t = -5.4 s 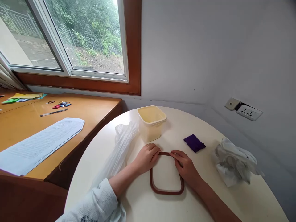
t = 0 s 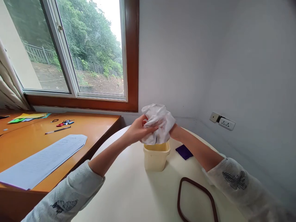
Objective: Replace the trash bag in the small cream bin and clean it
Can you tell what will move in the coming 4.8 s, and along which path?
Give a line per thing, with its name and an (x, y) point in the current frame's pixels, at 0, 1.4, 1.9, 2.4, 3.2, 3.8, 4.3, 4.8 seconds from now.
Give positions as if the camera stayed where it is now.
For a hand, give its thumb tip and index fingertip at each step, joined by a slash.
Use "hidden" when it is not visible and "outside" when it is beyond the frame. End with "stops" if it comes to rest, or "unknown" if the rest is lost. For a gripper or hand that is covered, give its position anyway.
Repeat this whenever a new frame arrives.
small cream bin: (156, 156) (156, 156) (156, 156) (156, 156) (156, 156) (155, 146) (155, 150) (154, 149)
clean translucent white trash bag: (157, 124) (158, 144) (157, 161) stops
right hand: (153, 127)/(154, 122) (198, 139)/(195, 140) (188, 150)/(187, 146) (176, 150)/(172, 147) (166, 139)/(165, 144) (171, 147)/(172, 134) (156, 166)/(159, 147) (162, 169)/(163, 144)

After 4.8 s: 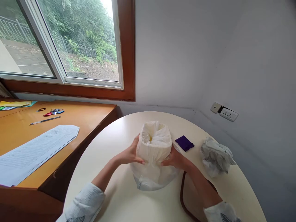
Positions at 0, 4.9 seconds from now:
clean translucent white trash bag: (154, 156) (148, 172)
left hand: (144, 161)/(141, 131) (157, 169)/(151, 167)

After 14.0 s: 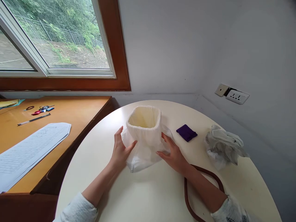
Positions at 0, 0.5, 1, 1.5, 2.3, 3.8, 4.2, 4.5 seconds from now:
left hand: (136, 141)/(124, 126) (130, 144)/(134, 141) (152, 163)/(156, 166) (150, 159)/(151, 163) (150, 159)/(151, 163) (148, 159)/(151, 163) (161, 170)/(166, 168) (191, 191)/(193, 190)
right hand: (159, 151)/(161, 133) (166, 145)/(161, 145) (166, 144)/(162, 143) (166, 143)/(162, 143) (170, 141)/(165, 141) (177, 142)/(178, 133) stops

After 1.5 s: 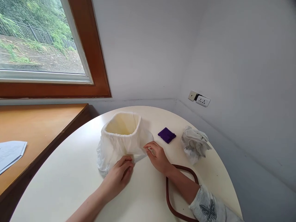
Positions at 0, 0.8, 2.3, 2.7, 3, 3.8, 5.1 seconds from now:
brown square rim ring: (183, 193) (183, 193) (183, 193) (183, 193) (183, 193) (165, 193) (154, 186)
purple cloth: (167, 135) (167, 135) (167, 135) (166, 135) (165, 135) (161, 137) (148, 164)
left hand: (131, 168)/(133, 173) (131, 168)/(133, 172) (129, 169)/(133, 172) (143, 177)/(148, 174) (170, 191)/(172, 190) (149, 185)/(152, 173) (138, 175)/(146, 161)
right hand: (147, 149)/(144, 149) (150, 146)/(146, 147) (159, 146)/(160, 137) (158, 146)/(159, 137) (158, 145)/(159, 136) (164, 141)/(160, 138) (154, 156)/(155, 154)

